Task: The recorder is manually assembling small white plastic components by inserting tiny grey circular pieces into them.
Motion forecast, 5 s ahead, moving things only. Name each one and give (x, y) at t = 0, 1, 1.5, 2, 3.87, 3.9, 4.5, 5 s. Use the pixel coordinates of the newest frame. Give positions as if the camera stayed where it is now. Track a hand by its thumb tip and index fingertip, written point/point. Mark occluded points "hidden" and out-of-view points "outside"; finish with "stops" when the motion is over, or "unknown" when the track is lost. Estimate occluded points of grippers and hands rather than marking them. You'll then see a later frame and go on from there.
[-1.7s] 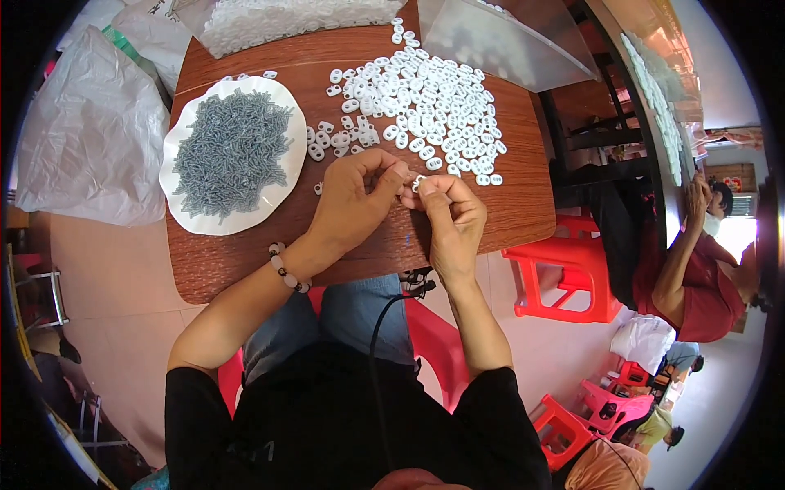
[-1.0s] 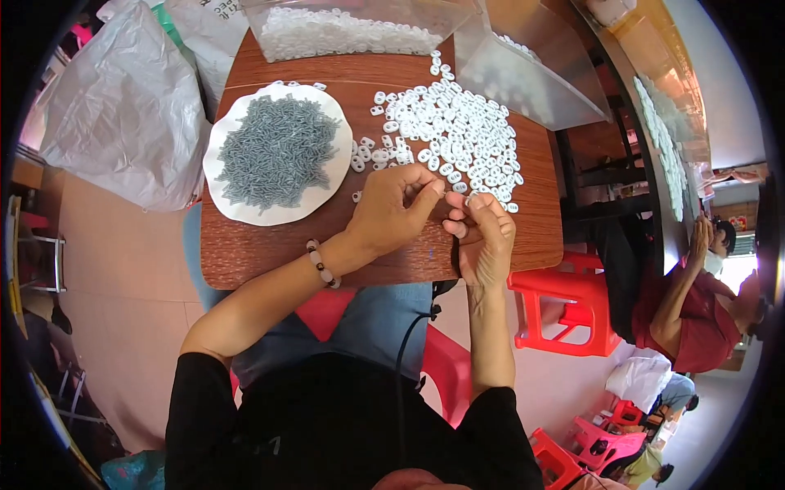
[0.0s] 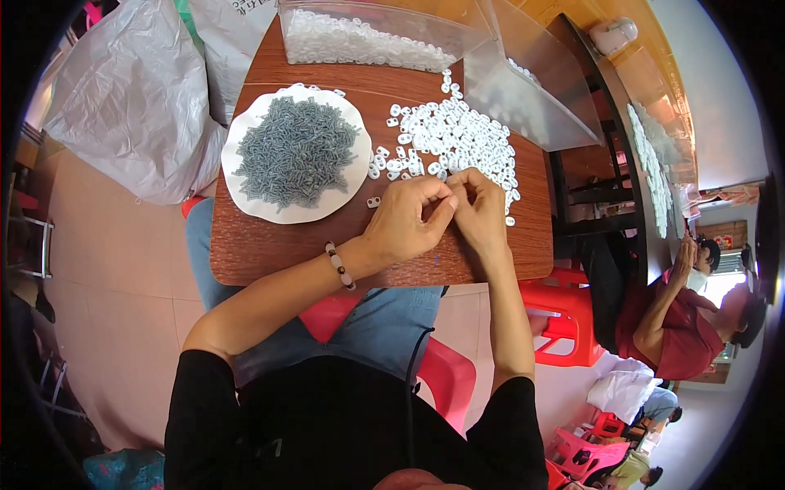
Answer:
small white two-hole plastic insert: (454, 197) (433, 192) stops
small white two-hole plastic insert: hidden hidden hidden (447, 161) (447, 259) (447, 260) (439, 262) (433, 264)
left hand: (456, 201)/(450, 205) (468, 239)/(461, 235) (467, 243)/(461, 238) (459, 215)/(455, 215) (432, 255)/(428, 263) (433, 256)/(427, 265) (431, 255)/(427, 265) (426, 258)/(423, 266)
right hand: (453, 180)/(453, 187) (434, 169)/(434, 156) (435, 177)/(434, 161) (444, 171)/(451, 168) (453, 263)/(449, 265) (452, 263)/(449, 266) (445, 265)/(443, 273) (436, 266)/(436, 274)

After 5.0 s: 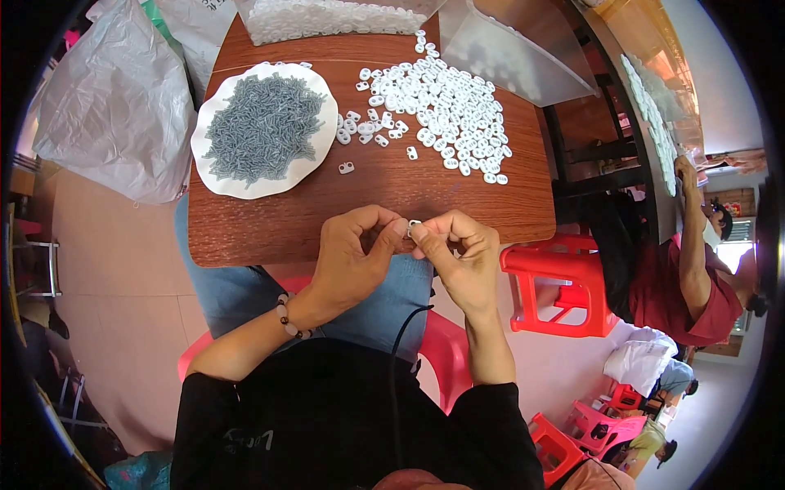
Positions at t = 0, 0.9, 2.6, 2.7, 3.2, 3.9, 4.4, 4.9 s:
small white two-hole plastic insert: (413, 228) (412, 223) (495, 208) (494, 207) (477, 215) (450, 237) (447, 237) (442, 237)
white oval plastic shell: hidden hidden hidden hidden (430, 201) (426, 226) (428, 228) (431, 236)
tiny grey spring: (409, 226) (406, 224) (488, 201) (487, 200) (469, 210) (441, 233) (438, 235) hidden
left hand: (405, 221)/(404, 231) (403, 218)/(404, 229) (441, 160)/(436, 152) (438, 157)/(434, 150) (423, 195)/(435, 186) (423, 217)/(430, 235) (427, 219)/(430, 237) (433, 231)/(431, 243)
right hand: (417, 229)/(418, 238) (413, 226)/(414, 234) (502, 211)/(492, 216) (500, 211)/(490, 216) (483, 218)/(474, 220) (458, 236)/(452, 245) (452, 237)/(451, 246) (445, 244)/(445, 245)

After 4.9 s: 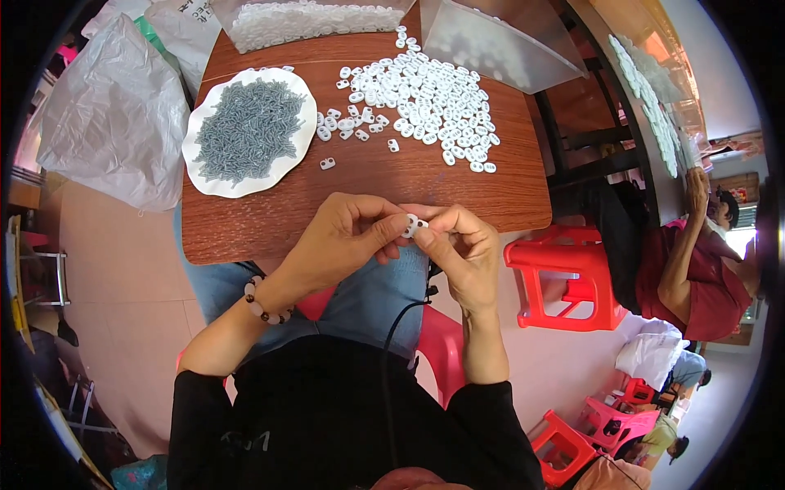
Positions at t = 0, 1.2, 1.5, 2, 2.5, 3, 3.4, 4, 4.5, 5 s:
small white two-hole plastic insert: (421, 225) (415, 245) (420, 247) (418, 253) (418, 251) (420, 252) (420, 241) (411, 223) (408, 223) (404, 221)
white oval plastic shell: (410, 225) (414, 238) (419, 239) (417, 245) (416, 245) (420, 247) (418, 237) (409, 221) (406, 220) (401, 220)
left hand: (409, 219)/(411, 233) (413, 234)/(410, 259) (415, 235)/(415, 258) (409, 247)/(411, 264) (408, 246)/(412, 265) (412, 248)/(411, 272) (409, 235)/(409, 265) (399, 214)/(411, 240) (393, 211)/(405, 237) (392, 210)/(398, 239)
right hand: (424, 232)/(425, 234) (413, 258)/(404, 216) (414, 263)/(401, 209) (413, 266)/(395, 225) (412, 264)/(395, 230) (416, 261)/(399, 229) (411, 251)/(398, 221) (419, 225)/(394, 195) (429, 220)/(394, 195) (423, 220)/(395, 192)

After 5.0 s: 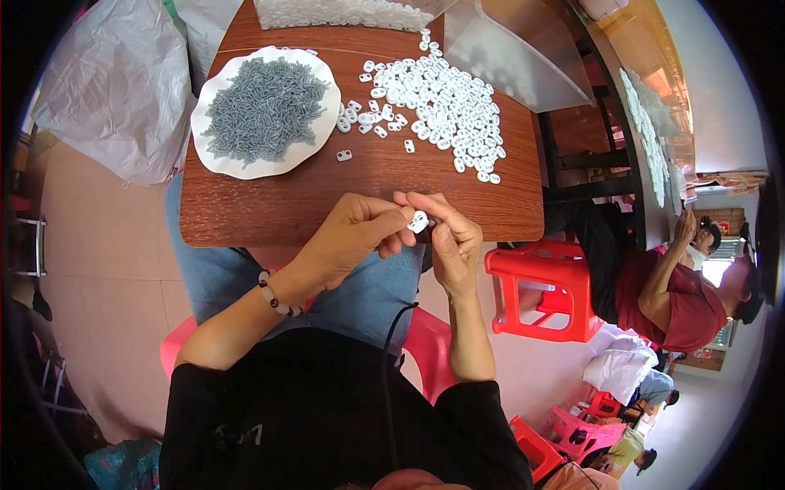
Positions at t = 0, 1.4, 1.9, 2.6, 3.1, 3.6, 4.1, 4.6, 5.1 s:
small white two-hole plastic insert: (408, 145) (408, 145) (408, 145) (403, 146) (405, 146) (422, 162) (440, 180) (455, 195) (439, 197)
small white two-hole plastic insert: (421, 223) (424, 130) hidden hidden hidden hidden hidden hidden hidden
white oval plastic shell: (418, 222) (423, 129) hidden hidden hidden hidden hidden hidden hidden
left hand: (411, 212)/(412, 240) (382, 197)/(377, 217) (380, 199)/(378, 213) (381, 198)/(379, 208) (384, 198)/(381, 208) (385, 200)/(381, 207) (402, 101)/(398, 95) (278, 106)/(273, 94) (272, 90)/(272, 88)
right hand: (442, 225)/(414, 194) (440, 139)/(434, 127) (423, 146)/(420, 128) (406, 148)/(413, 140) (402, 146)/(413, 141) (436, 175)/(431, 177) (457, 190)/(452, 189) (448, 197)/(446, 187) (434, 197)/(432, 190)

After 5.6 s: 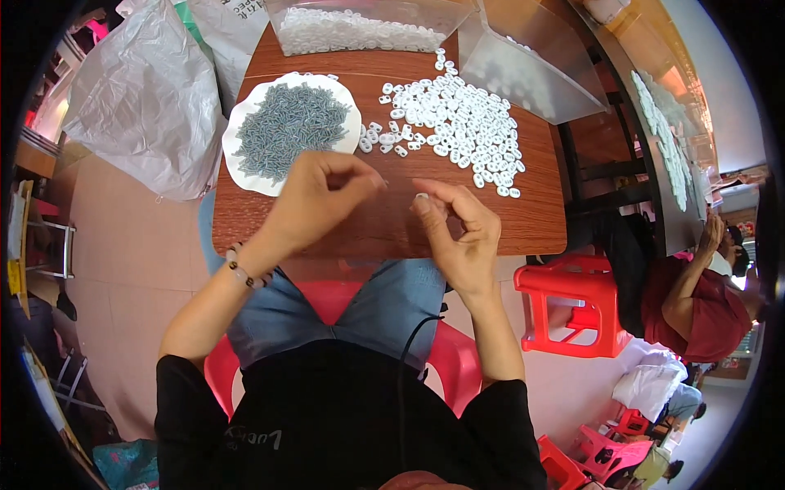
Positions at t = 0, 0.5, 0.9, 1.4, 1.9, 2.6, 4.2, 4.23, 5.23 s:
small white two-hole plastic insert: (421, 197) (423, 213) (424, 226) (437, 226) (432, 228) (430, 231) (428, 230) (429, 230) (422, 230)
tiny grey spring: (385, 184) (399, 199) (410, 211) (424, 225) (425, 227) (424, 230) (421, 231) (422, 231) hidden
left hand: (370, 181)/(374, 186) (401, 223)/(401, 233) (408, 222)/(410, 231) (415, 225)/(415, 229) (417, 229)/(417, 232) stops
right hand: (423, 203)/(421, 186) (414, 228)/(416, 224) (422, 229)/(420, 221) (440, 222)/(436, 223) (439, 226)/(439, 232) (434, 228)/(437, 239) (434, 225)/(434, 234) (433, 225)/(434, 235) (426, 230)/(427, 238)

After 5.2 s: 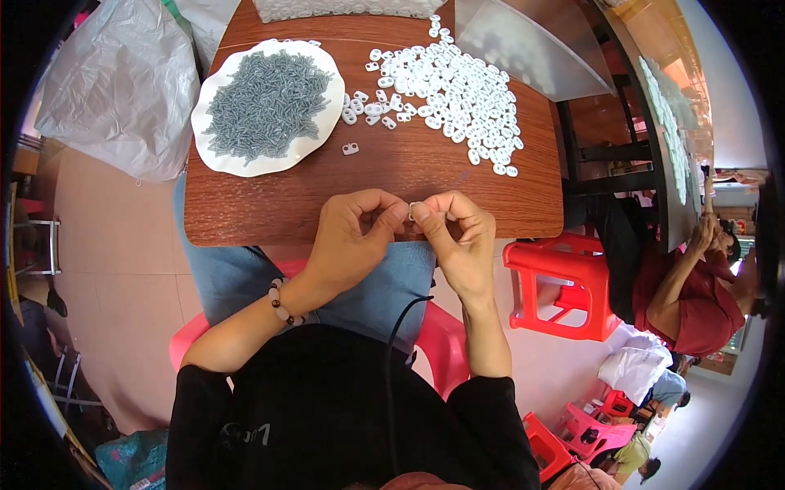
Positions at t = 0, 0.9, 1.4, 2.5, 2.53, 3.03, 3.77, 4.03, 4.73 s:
small white two-hole plastic insert: (412, 211) (422, 211) (423, 216) (434, 206) (434, 206) (429, 205) stops
left hand: (407, 208)/(408, 219) (403, 192)/(411, 204) (411, 202)/(421, 207) (410, 192)/(416, 197) (409, 192)/(415, 196) (410, 195)/(416, 199) (414, 201)/(418, 202) (415, 199)/(419, 200) (400, 190)/(415, 199)
right hand: (417, 210)/(418, 220) (428, 211)/(428, 211) (428, 215)/(437, 217) (442, 205)/(441, 210) (441, 205)/(440, 210) (437, 205)/(435, 210) (433, 204)/(430, 209) stops

